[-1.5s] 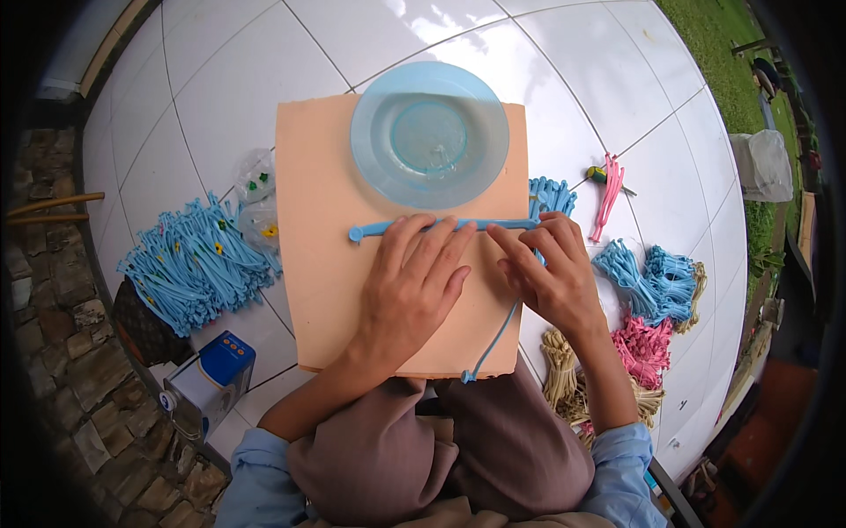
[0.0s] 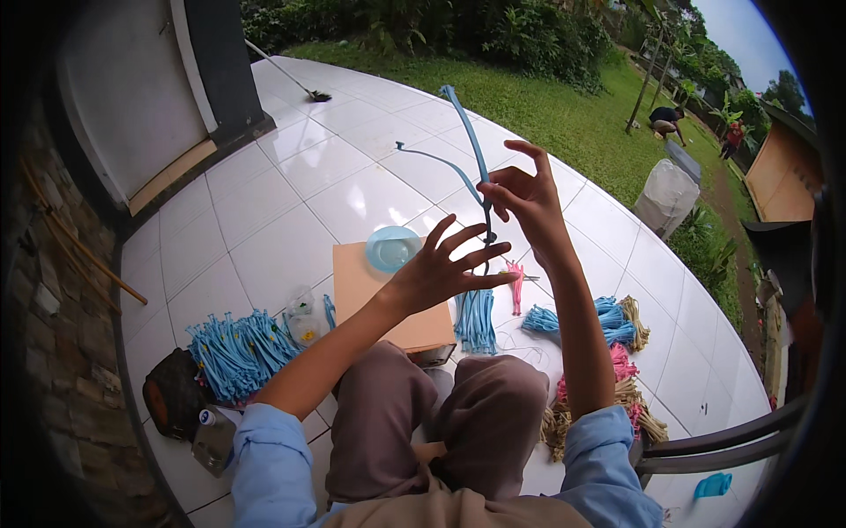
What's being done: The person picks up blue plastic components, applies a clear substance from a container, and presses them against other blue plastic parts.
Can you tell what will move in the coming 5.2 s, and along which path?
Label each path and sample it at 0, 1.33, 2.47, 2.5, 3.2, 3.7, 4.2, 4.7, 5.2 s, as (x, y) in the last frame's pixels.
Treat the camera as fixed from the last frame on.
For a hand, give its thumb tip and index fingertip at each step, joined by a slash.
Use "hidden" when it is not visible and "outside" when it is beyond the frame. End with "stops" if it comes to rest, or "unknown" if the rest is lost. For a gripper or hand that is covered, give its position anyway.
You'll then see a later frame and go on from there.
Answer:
blue plastic sandal strap: (484, 185) (491, 260) (446, 293) (446, 292) (439, 287) stops
left hand: (469, 268)/(509, 272) (473, 266)/(474, 267) (391, 305)/(394, 297) (390, 306)/(395, 297) (385, 310)/(404, 296) (392, 312)/(407, 297) (402, 305)/(416, 291) stops
right hand: (486, 187)/(506, 149) (481, 260)/(459, 245) (458, 268)/(448, 268) (457, 267)/(447, 268) (444, 263)/(440, 261) (445, 286)/(452, 256) (445, 287)/(453, 257) (444, 286)/(457, 257) (449, 292)/(438, 280)

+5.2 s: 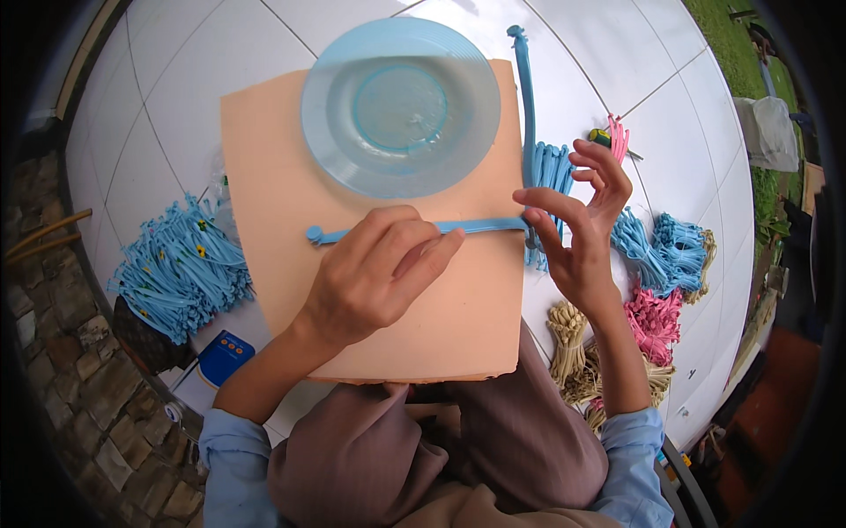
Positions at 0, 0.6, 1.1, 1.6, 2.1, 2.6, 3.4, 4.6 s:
blue plastic sandal strap: (513, 224) (512, 223) (512, 221) (515, 227) (686, 489) hidden (269, 208) hidden
left hand: (417, 257)/(451, 229) (423, 265)/(448, 235) (424, 264)/(451, 234) (424, 257)/(448, 239) (552, 525)/outside unknown
right hand: (532, 213)/(519, 196) (532, 225)/(497, 222) (529, 221)/(498, 222) (532, 213)/(572, 179) unknown

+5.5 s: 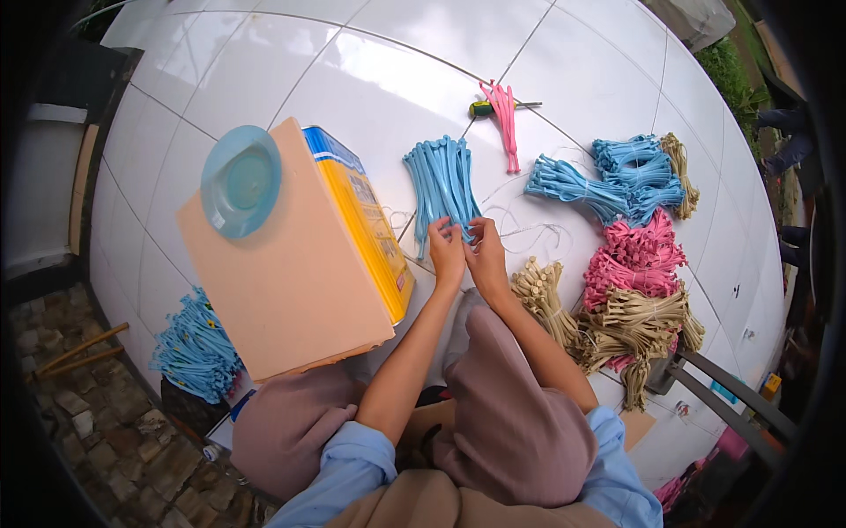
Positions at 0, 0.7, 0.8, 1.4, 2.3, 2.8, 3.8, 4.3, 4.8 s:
blue plastic sandal strap: (460, 218) (487, 160) (495, 175) (513, 125) (667, 139) (699, 165) (448, 143) (309, 393) (380, 454)
left hand: (457, 224)/(449, 218) (487, 192)/(485, 187) (499, 205)/(491, 197) (477, 108)/(451, 66) (649, 186)/(621, 160) (590, 144)/(559, 122) (407, 218)/(389, 205) (236, 346)/(303, 295) (98, 370)/(183, 395)
right hand: (463, 244)/(472, 225) (505, 151)/(520, 144) (498, 140)/(526, 131) (545, 176)/(620, 15) (674, 78)/(726, 80) (710, 119)/(718, 122) (694, 174)/(717, 52) (188, 424)/(270, 99) (511, 212)/(521, 45)

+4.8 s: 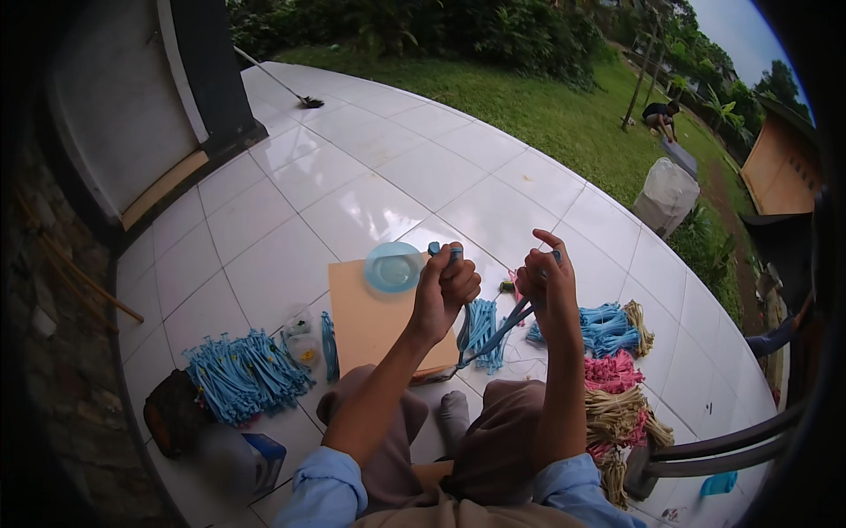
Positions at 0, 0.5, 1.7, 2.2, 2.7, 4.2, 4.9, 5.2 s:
blue plastic sandal strap: (486, 341) (483, 291) (516, 284) (471, 300) (444, 310) stops
left hand: (445, 244)/(443, 278) (479, 256)/(508, 269) (449, 238)/(469, 225) (405, 309)/(408, 303) (381, 330)/(397, 318) (384, 330)/(403, 318) (394, 331)/(413, 311) (398, 330)/(419, 311)
right hand: (531, 250)/(534, 232) (486, 324)/(497, 283) (552, 269)/(534, 254) (485, 297)/(500, 250) (452, 307)/(467, 260) (450, 307)/(451, 262) stops

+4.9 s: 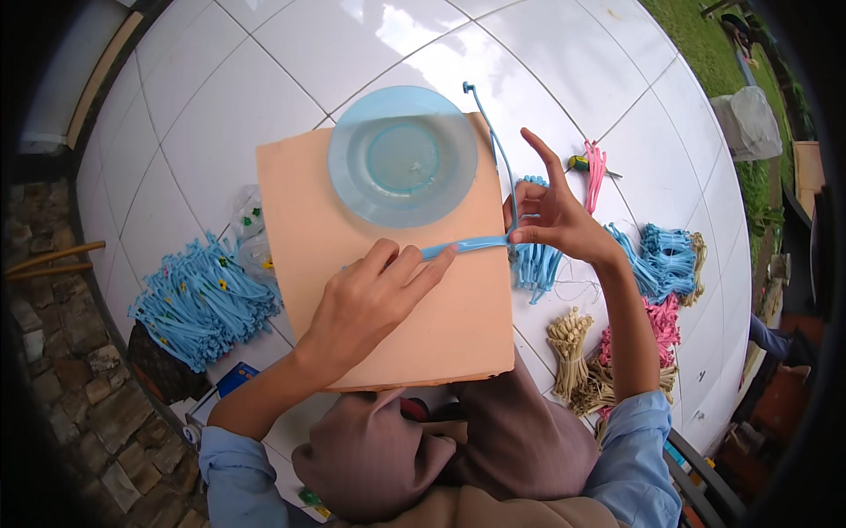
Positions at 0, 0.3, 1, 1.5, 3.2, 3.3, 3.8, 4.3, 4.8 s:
blue plastic sandal strap: (500, 242) (498, 243) (482, 243) (487, 243) (493, 240) (488, 243) (543, 291) (769, 379) (712, 480)
left hand: (398, 288)/(437, 250) (405, 286)/(449, 249) (412, 286)/(449, 250) (414, 285)/(447, 251) (410, 282)/(448, 252) (410, 281)/(450, 251) (415, 289)/(439, 277) (708, 427)/(726, 449) (687, 478)/(676, 436)
right hand: (507, 244)/(519, 137) (505, 239)/(527, 133) (502, 217)/(467, 172) (493, 189)/(456, 177) (515, 230)/(482, 242) (515, 222)/(490, 226) (567, 268)/(624, 204) unknown

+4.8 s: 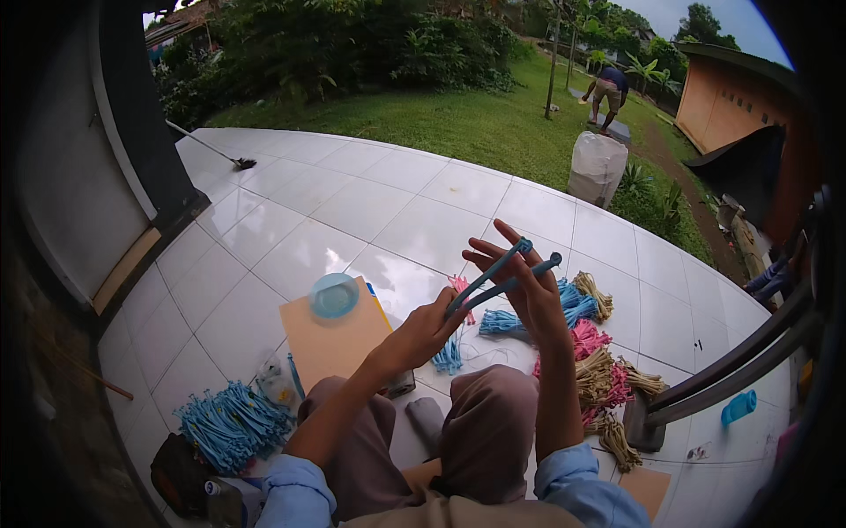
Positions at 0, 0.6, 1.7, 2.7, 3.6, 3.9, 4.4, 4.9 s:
blue plastic sandal strap: (478, 290) (422, 296) (388, 313) (375, 317) (377, 319) (377, 319) (374, 319) (370, 320)
left hand: (464, 305)/(453, 306) (414, 304)/(421, 305) (356, 333)/(368, 314) (344, 347)/(355, 326) stops
right hand: (513, 254)/(494, 222) (435, 289)/(428, 267) (397, 323)/(376, 301) (389, 331)/(383, 302) (394, 340)/(389, 317) (398, 335)/(387, 318) (398, 329)/(368, 320) (397, 331)/(367, 316)

